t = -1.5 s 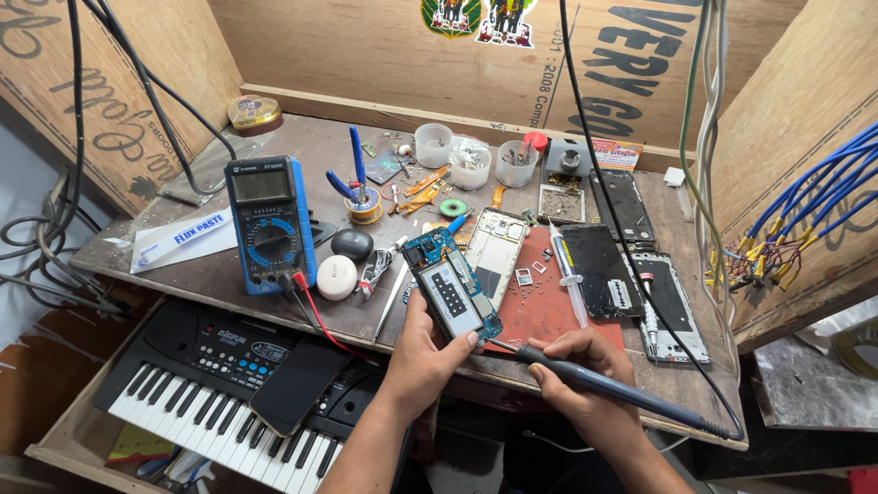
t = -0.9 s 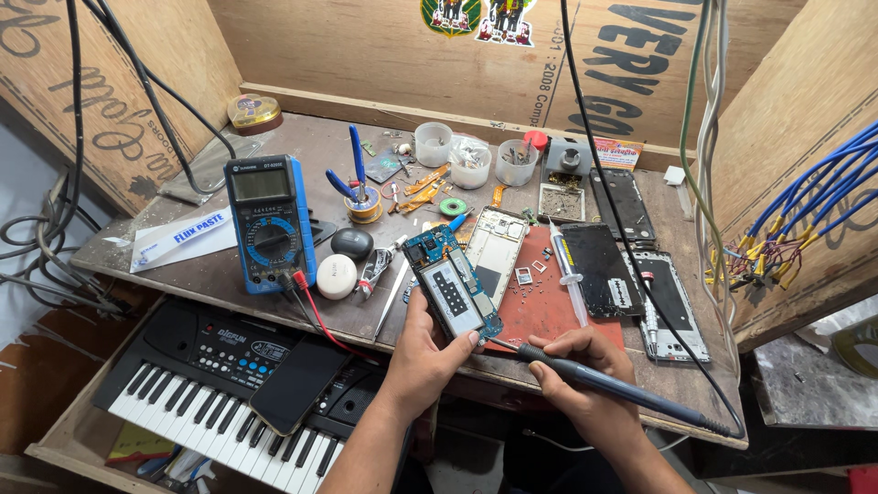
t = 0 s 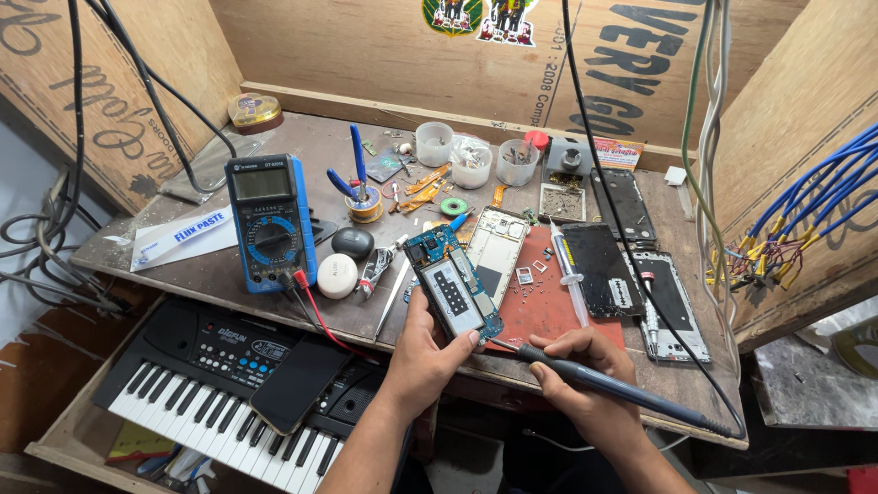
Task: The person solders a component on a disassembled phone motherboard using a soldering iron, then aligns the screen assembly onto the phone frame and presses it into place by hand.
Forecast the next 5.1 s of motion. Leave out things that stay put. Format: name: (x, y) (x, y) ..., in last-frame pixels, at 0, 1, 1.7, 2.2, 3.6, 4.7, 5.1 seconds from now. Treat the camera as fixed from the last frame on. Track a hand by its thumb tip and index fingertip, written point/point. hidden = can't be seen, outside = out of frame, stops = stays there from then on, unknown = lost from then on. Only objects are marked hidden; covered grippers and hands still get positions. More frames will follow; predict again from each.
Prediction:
phone frame with blue motherboard: (453, 287) (498, 320) (520, 300) (513, 283) (493, 287) stops
grey soldering iron: (613, 388) (669, 445) (686, 424) (692, 419) (677, 426) stops
left hand: (478, 333)/(461, 289) (526, 369)/(506, 325) (546, 346)/(525, 302) (541, 334)/(516, 286) (522, 339)/(498, 287) (518, 340)/(498, 292) (521, 339)/(498, 295)
right hand: (543, 370)/(555, 355) (588, 421)/(602, 402) (597, 395)/(615, 378) (601, 390)/(620, 371) (582, 395)/(602, 377) stops

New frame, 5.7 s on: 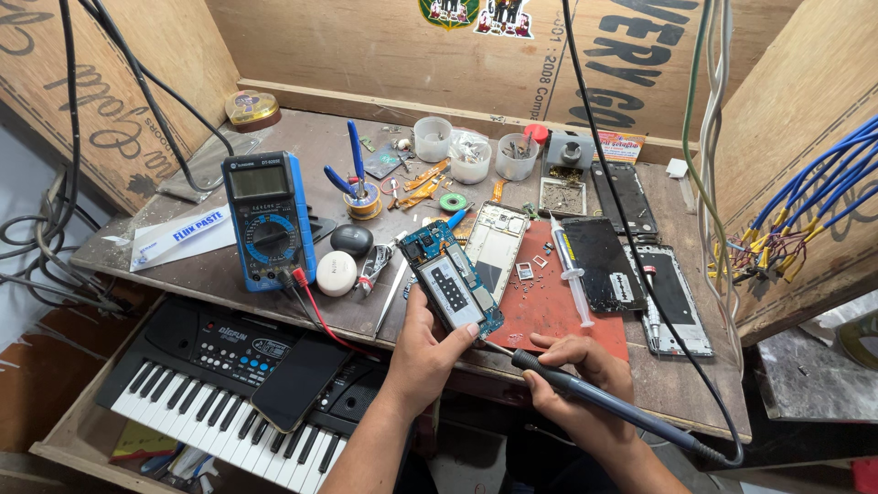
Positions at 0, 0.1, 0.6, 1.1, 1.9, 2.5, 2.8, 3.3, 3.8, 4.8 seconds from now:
phone frame with blue motherboard: (450, 281) (446, 280) (441, 276) (426, 266) (397, 242) (443, 286) (454, 298) (443, 288) (436, 286) (415, 269)
grey soldering iron: (605, 401) (603, 401) (602, 399) (607, 401) (611, 408) (585, 395) (578, 392) (596, 388) (597, 376) (591, 204)
left hand: (473, 326)/(456, 285) (471, 325)/(456, 284) (466, 323)/(449, 279) (453, 315)/(435, 267) (428, 303)/(411, 249) (460, 323)/(450, 285) (470, 330)/(460, 296) (459, 325)/(450, 291) (454, 320)/(444, 286) (438, 311)/(426, 271)
right hand: (528, 374)/(543, 360) (527, 375)/(542, 361) (525, 373)/(540, 359) (517, 371)/(535, 355) (505, 373)/(524, 351) (515, 373)/(530, 358) (518, 374)/(531, 361) (530, 365)/(543, 352) (532, 356)/(547, 342) (563, 201)/(569, 177)

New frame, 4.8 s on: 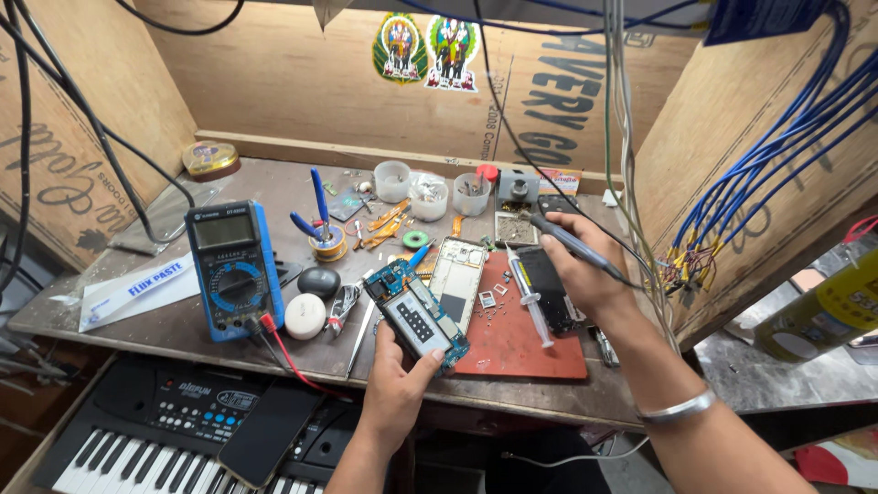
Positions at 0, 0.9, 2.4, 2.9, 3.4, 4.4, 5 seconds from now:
phone frame with blue motherboard: (416, 316) (435, 329) (483, 340) (518, 341) (519, 341) (492, 326) (498, 328)
grey soldering iron: (572, 244) (562, 191) (550, 219) stops
left hand: (441, 355)/(425, 316) (456, 362)/(442, 322) (498, 371)/(486, 341) (524, 366)/(525, 340) (531, 377)/(525, 336) (504, 361)/(493, 324) (510, 363)/(500, 322)
right hand: (547, 242)/(549, 221) (543, 196)/(548, 192) (549, 368)/(543, 362) (547, 370)/(549, 341) (547, 369)/(554, 343) (554, 300)/(549, 292) (527, 293)/(524, 288)

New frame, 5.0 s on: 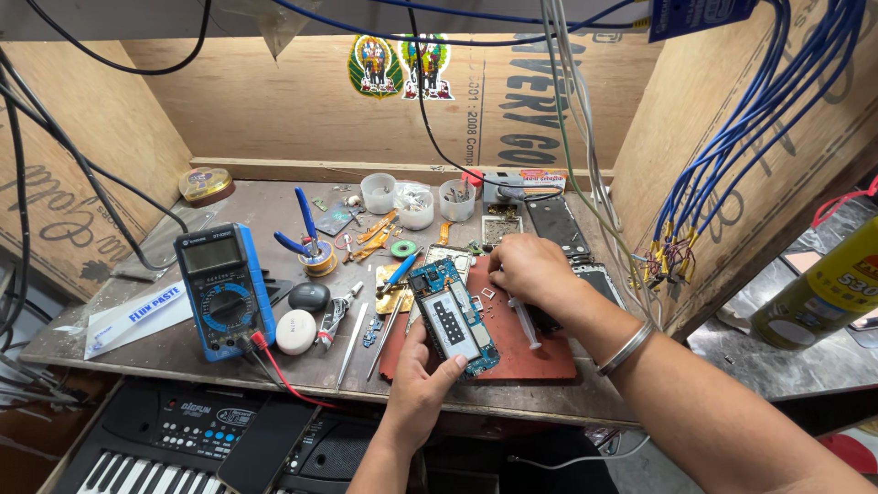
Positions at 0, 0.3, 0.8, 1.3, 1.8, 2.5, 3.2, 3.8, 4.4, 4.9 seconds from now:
tiny metal phone component: hidden (493, 269) (511, 314) (505, 329) (501, 346) (480, 357) (481, 353) (480, 354) (479, 352) hidden
left hand: (466, 356)/(457, 311) (464, 355)/(457, 310) (465, 352)/(454, 309) (463, 345)/(449, 303) (473, 350)/(451, 312) (472, 353)/(442, 305) stops
right hand: (496, 279)/(494, 273) (494, 272)/(499, 266) (527, 313)/(519, 313) (519, 331)/(506, 320) (511, 347)/(507, 340) (488, 359)/(489, 359) (488, 356)/(489, 348) (487, 359)/(487, 358) (487, 360)/(485, 354) (506, 354)/(506, 351)

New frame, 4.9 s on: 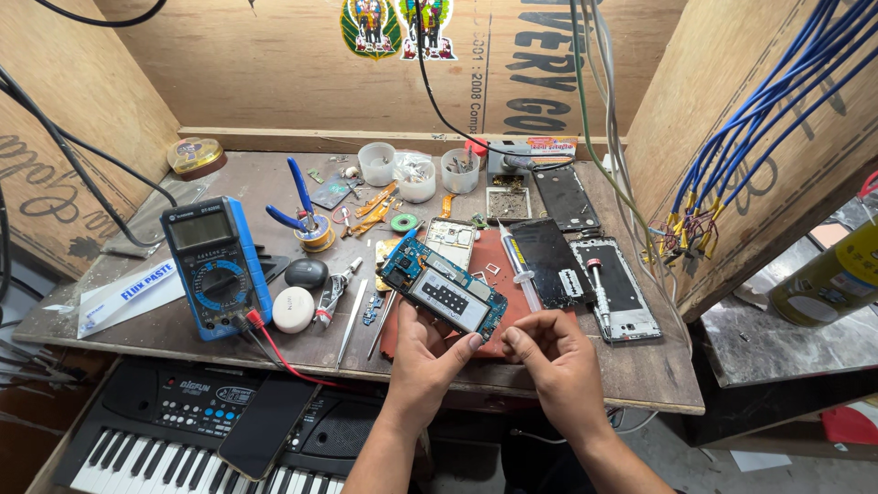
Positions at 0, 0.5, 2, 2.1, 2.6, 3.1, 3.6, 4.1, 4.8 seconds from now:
phone frame with blue motherboard: (443, 288) (447, 291) (458, 291) (458, 292) (458, 293) (458, 293) (459, 293) (459, 293) (465, 301)
left hand: (479, 336)/(448, 285) (481, 343)/(448, 286) (490, 348)/(463, 287) (489, 348)/(464, 290) (489, 351)/(464, 293) (489, 350)/(465, 290) (491, 351)/(467, 291) (491, 349)/(467, 290) (460, 336)/(465, 289)
right hand: (514, 335)/(514, 331) (507, 331)/(505, 304) (499, 336)/(510, 312) (502, 335)/(509, 312) (501, 337)/(510, 313) (503, 334)/(509, 314) (499, 336)/(510, 314) (503, 332)/(509, 313) (500, 352)/(490, 322)

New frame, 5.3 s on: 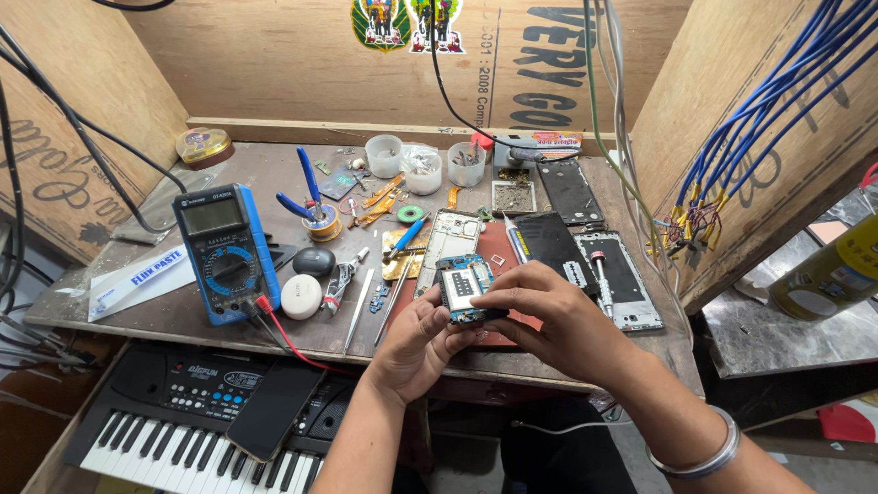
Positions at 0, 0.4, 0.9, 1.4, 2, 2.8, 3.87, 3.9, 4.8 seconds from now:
phone frame with blue motherboard: (468, 288) (468, 287) (467, 288) (468, 289) (472, 281) (502, 271) (481, 270) (481, 271) (479, 282)
left hand: (441, 312)/(470, 280) (437, 308)/(468, 280) (438, 310)/(469, 281) (455, 323)/(469, 280) (482, 323)/(480, 276) (473, 309)/(462, 266) (488, 308)/(482, 272) (487, 307)/(481, 272) (478, 320)/(474, 278)
right hand: (493, 332)/(474, 300) (488, 332)/(470, 305) (488, 331)/(471, 309) (506, 337)/(482, 320) (490, 359)/(482, 302) (539, 301)/(527, 280) (594, 325)/(606, 311) (600, 330)/(613, 317) (772, 423)/(747, 418)

